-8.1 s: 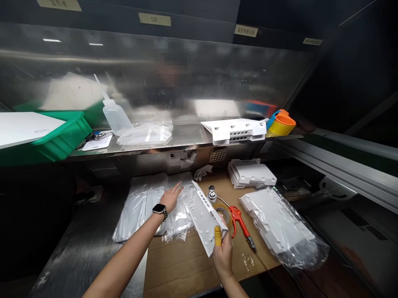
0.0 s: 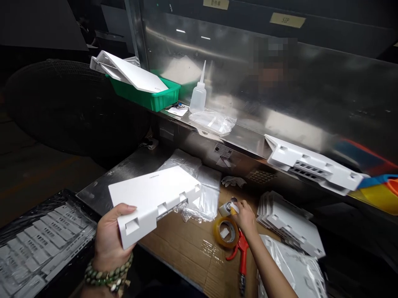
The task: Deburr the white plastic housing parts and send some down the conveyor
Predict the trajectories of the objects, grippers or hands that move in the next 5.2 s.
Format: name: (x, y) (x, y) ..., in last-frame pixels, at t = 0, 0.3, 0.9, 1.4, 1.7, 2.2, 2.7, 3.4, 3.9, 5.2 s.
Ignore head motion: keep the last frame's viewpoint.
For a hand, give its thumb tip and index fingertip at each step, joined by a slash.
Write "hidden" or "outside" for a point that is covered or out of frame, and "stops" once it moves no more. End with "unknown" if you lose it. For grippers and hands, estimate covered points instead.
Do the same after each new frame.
white plastic housing: hidden hidden hidden (167, 224) (161, 230) (155, 232) (155, 228) (160, 227) (176, 221) hidden
small white sponge: (233, 207) (232, 206) (219, 218) (196, 266) (192, 280) (186, 290) (187, 285) (194, 279) (223, 250) (192, 251)
right hand: (236, 209)/(234, 204) (236, 210)/(232, 205) (218, 227)/(220, 212) (191, 272)/(194, 261) (182, 280)/(188, 277) (177, 280)/(182, 290) (178, 274)/(183, 285) (180, 275)/(188, 278) (214, 255)/(225, 239) (189, 266)/(198, 254)

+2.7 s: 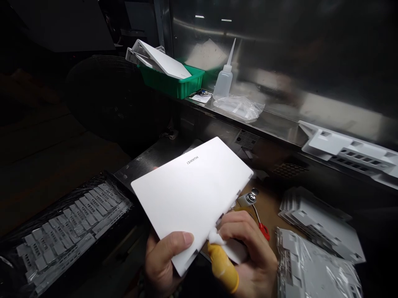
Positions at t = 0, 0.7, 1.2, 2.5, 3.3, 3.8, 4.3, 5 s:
white plastic housing: (192, 197) (196, 197) (207, 196) hidden (196, 198) (215, 205) (213, 202) (209, 193)
small white sponge: (225, 244) (231, 241) (258, 223) (227, 219) (283, 209) (278, 206) (294, 209) (259, 206)
left hand: (186, 231)/(176, 195) (190, 227)/(181, 192) (179, 205)/(179, 181) unknown
right hand: (215, 236)/(222, 243) (217, 237)/(226, 240) (248, 227)/(260, 214) (223, 232)/(235, 221) (289, 204)/(270, 196) (276, 204)/(264, 200) (294, 208)/(291, 197) (261, 205)/(257, 198)

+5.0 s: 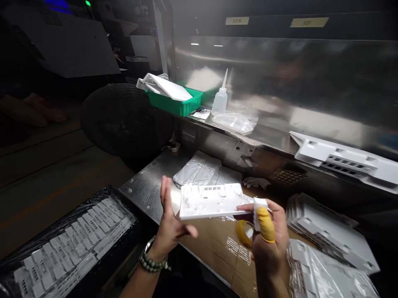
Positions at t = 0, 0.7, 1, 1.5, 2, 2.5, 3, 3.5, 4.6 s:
white plastic housing: (215, 201) (198, 198) (198, 197) (195, 197) (182, 208) (190, 224) (196, 228) (207, 231) hidden
small white sponge: (260, 211) (187, 241) (188, 240) (211, 228) (232, 219) (238, 192) (234, 200) (216, 208) (251, 230)
left hand: (192, 225)/(178, 182) (183, 189)/(199, 179) (181, 189)/(198, 180) (169, 188)/(188, 175) (151, 195)/(168, 182) (159, 204)/(168, 187) (185, 215)/(186, 194) (211, 220)/(210, 202) unknown
right hand: (262, 210)/(258, 204) (191, 251)/(187, 238) (194, 247)/(190, 238) (214, 230)/(211, 224) (242, 221)/(237, 214) (248, 195)/(243, 191) (241, 204)/(236, 199) (228, 214)/(224, 205) (256, 166)/(254, 158)

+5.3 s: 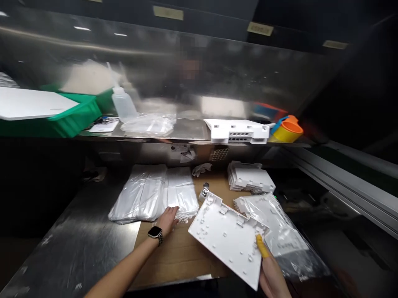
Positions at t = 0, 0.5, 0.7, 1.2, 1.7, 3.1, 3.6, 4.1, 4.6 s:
white plastic housing: (229, 238) (229, 236) (212, 225) (193, 216) (191, 218) hidden hidden hidden hidden
white plastic housing: hidden hidden hidden hidden hidden hidden hidden (389, 219) (234, 230)
clear plastic bag: (182, 193) (179, 198) (178, 198) (172, 197) (170, 195) hidden hidden hidden hidden
left hand: (182, 213)/(180, 211) (179, 201)/(178, 199) (178, 200)/(178, 197) (176, 192)/(178, 187) (180, 190)/(192, 182) unknown
right hand: (255, 237)/(245, 232) (254, 246)/(251, 239) (229, 237)/(230, 229) (201, 227)/(207, 216) (197, 233)/(202, 218) outside unknown

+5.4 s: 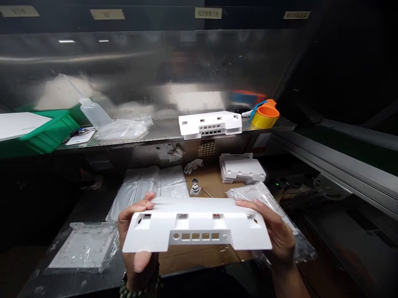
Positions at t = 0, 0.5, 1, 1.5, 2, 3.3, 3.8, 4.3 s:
white plastic housing: (197, 225) (206, 225) (196, 196) (193, 200) (187, 207) (156, 213) (156, 225) (144, 213)
left hand: (142, 266)/(144, 208) (108, 263)/(141, 205) (136, 237)/(149, 198) (132, 237)/(140, 224) (150, 201)/(154, 197) (147, 225)/(147, 221) (157, 230)/(159, 222) (138, 233)/(135, 222)
right hand: (255, 223)/(253, 204) (254, 226)/(249, 213) (249, 210)/(246, 195) (244, 224)/(239, 205) (234, 219)/(229, 207) (197, 210)/(198, 205) (200, 188)/(196, 186) (196, 188)/(192, 189)

